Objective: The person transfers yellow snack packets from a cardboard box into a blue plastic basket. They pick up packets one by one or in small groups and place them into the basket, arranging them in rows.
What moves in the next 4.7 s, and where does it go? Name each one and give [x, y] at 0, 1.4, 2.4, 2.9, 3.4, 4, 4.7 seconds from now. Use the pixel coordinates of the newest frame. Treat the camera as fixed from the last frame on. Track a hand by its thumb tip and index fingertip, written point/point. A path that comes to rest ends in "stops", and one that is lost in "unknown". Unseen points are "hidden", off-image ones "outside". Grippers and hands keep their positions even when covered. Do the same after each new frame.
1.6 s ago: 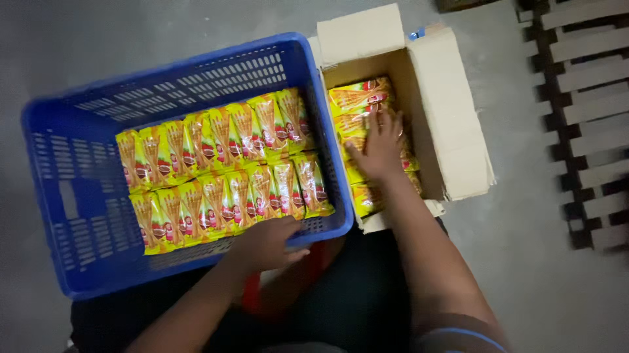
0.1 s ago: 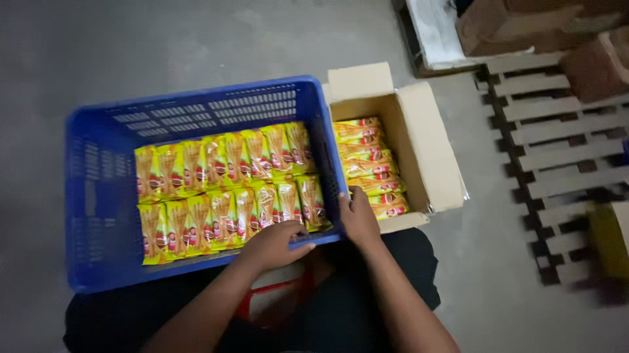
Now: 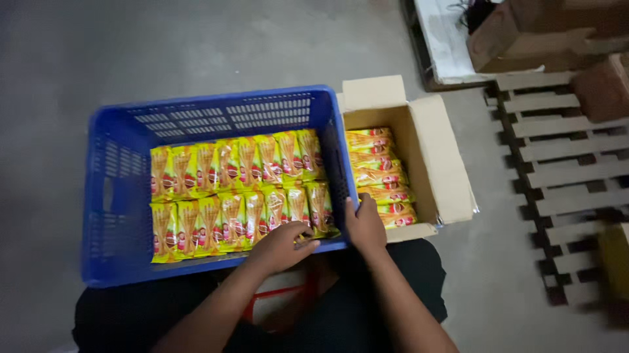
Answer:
blue plastic basket: [216, 186] [221, 180] [218, 183] [225, 195] [229, 183] [235, 177] [233, 178]
yellow snack packet: [320, 208] [317, 207] [300, 223] [356, 258] [415, 187] [371, 136] [365, 137]
left hand: [317, 244]/[313, 237] [316, 191]/[309, 185] [263, 206]/[258, 209] [342, 236]/[339, 230] [336, 262]/[327, 242] [337, 252]/[328, 243] [336, 252]/[328, 242]
right hand: [350, 199]/[359, 199] [351, 200]/[353, 208] [359, 199]/[360, 191] [370, 266]/[368, 248] [439, 200]/[437, 185] [394, 154]/[387, 136] [381, 172]/[376, 149]

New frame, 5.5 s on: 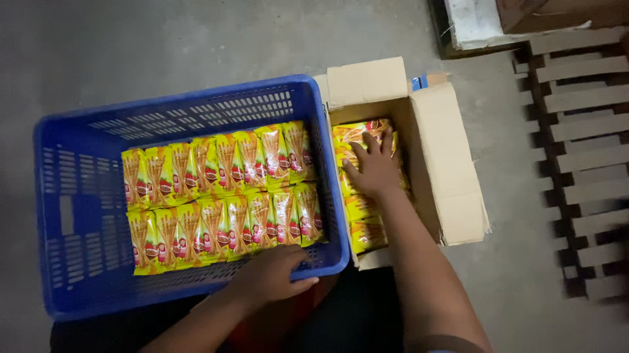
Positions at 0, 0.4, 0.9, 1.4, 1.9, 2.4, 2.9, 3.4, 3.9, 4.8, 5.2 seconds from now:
blue plastic basket: [190, 196] [187, 201] [184, 205] [185, 197] [210, 194] [222, 187] [251, 174] [241, 187] [243, 185] [176, 211] [176, 211]
yellow snack packet: [144, 241] [144, 241] [144, 241] [144, 241] [144, 241] [144, 241] [151, 241] [157, 240] [163, 240] [284, 312] [353, 302]
left hand: [316, 281]/[308, 267] [313, 283]/[308, 266] [311, 284]/[301, 275] [300, 278]/[294, 272] [130, 292]/[134, 285] [135, 224]/[143, 221] [171, 215]/[168, 209] [154, 218]/[146, 210] [157, 229]/[150, 220] [260, 277]/[260, 268] [329, 286]/[332, 265]
right hand: [344, 162]/[352, 142] [342, 165]/[357, 134] [344, 172]/[356, 144] [331, 217]/[344, 188] [338, 216]/[348, 197] [342, 217]/[354, 193] [356, 201]/[365, 177] [357, 213]/[373, 192] [358, 210]/[371, 189] [325, 291]/[312, 264] [374, 313]/[368, 286]

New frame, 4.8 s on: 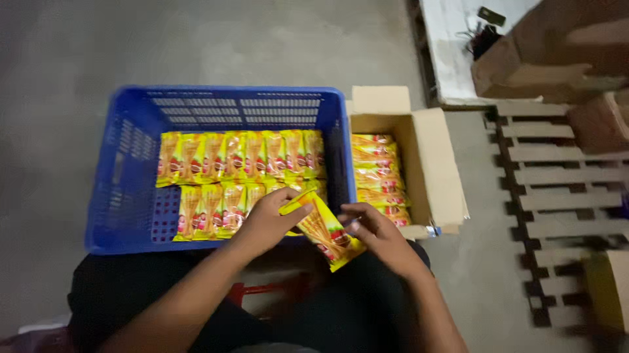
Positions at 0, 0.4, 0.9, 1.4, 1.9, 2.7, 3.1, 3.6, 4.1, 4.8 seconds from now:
blue plastic basket: [224, 169] [224, 169] [235, 166] [236, 166] [234, 165] [237, 161] [236, 162] [233, 164] [233, 167] [229, 171]
yellow snack packet: [324, 230] [372, 236] [422, 177] [369, 136] [375, 137] [374, 141] stops
left hand: [307, 204]/[304, 204] [356, 222]/[356, 213] [335, 241]/[322, 230] stops
right hand: [353, 224]/[342, 208] [387, 248]/[382, 232] [439, 196]/[441, 177] [393, 145]/[382, 127] [366, 146]/[367, 129] [357, 160]/[382, 133] [356, 164]/[373, 148] [357, 137]/[391, 129] [349, 141]/[389, 137] [359, 154]/[386, 142]

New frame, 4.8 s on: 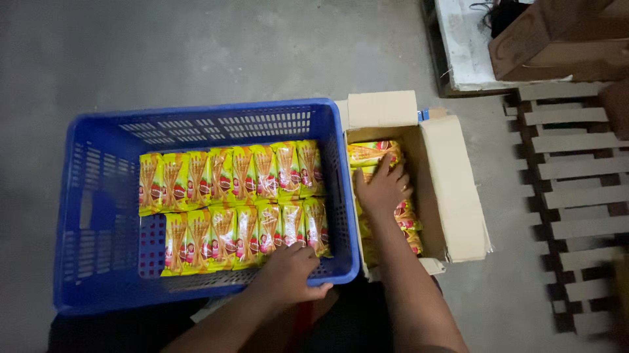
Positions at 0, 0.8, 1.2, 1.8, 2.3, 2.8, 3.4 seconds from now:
blue plastic basket: [206, 206] [218, 201] [223, 198] [224, 198] [222, 201] [222, 202] [192, 230]
right hand: [358, 171]/[390, 155] [356, 220]/[377, 186] [358, 251]/[377, 216] [370, 248]/[376, 236] [356, 226]/[359, 198] [354, 204]/[369, 176] [388, 260]/[385, 250]

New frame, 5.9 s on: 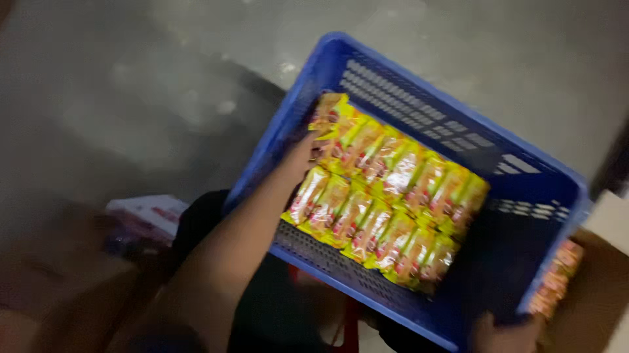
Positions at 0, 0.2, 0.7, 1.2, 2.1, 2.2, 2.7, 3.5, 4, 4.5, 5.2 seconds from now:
blue plastic basket: [403, 194] [403, 205] [432, 283] [479, 337] [492, 284] [495, 285] [507, 283] [502, 281] [483, 279] [454, 299] [399, 217]
yellow snack packet: [329, 116] [333, 152] [458, 320] outside outside outside [507, 341] [520, 346] [522, 340] outside outside
left hand: [320, 133]/[324, 135] [324, 179]/[334, 157] [421, 334]/[419, 302] outside outside outside outside outside outside outside [335, 266]/[340, 258]
right hand: [491, 318]/[530, 313] [486, 319]/[513, 318] [496, 345]/[501, 326] outside outside outside [519, 351]/[511, 331] [498, 342]/[526, 327] [489, 341]/[517, 323] outside/[527, 350] [430, 305]/[429, 296]

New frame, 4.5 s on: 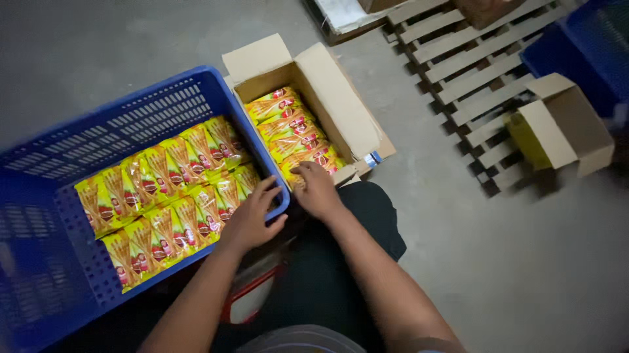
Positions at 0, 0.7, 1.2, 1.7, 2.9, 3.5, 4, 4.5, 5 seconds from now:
blue plastic basket: [128, 216] [118, 208] [137, 196] [147, 187] [134, 197] [107, 214] [116, 211] [127, 191] [133, 179]
yellow snack packet: [120, 261] [120, 261] [120, 261] [153, 253] [92, 241] [224, 239] [310, 178] [293, 152] [287, 151]
left hand: [285, 220]/[282, 191] [99, 284]/[107, 275] [95, 252]/[103, 253] [144, 245]/[136, 244] [57, 256]/[52, 267] [194, 236]/[204, 227] [273, 232]/[266, 205] [274, 231]/[280, 195] [277, 224]/[276, 186]
right hand: [295, 185]/[292, 170] [233, 218]/[233, 213] [238, 214]/[241, 213] [258, 212]/[256, 215] [238, 211]/[236, 214] [222, 255]/[218, 228] [329, 191]/[323, 171] [320, 143]/[303, 135] [303, 138]/[290, 135]

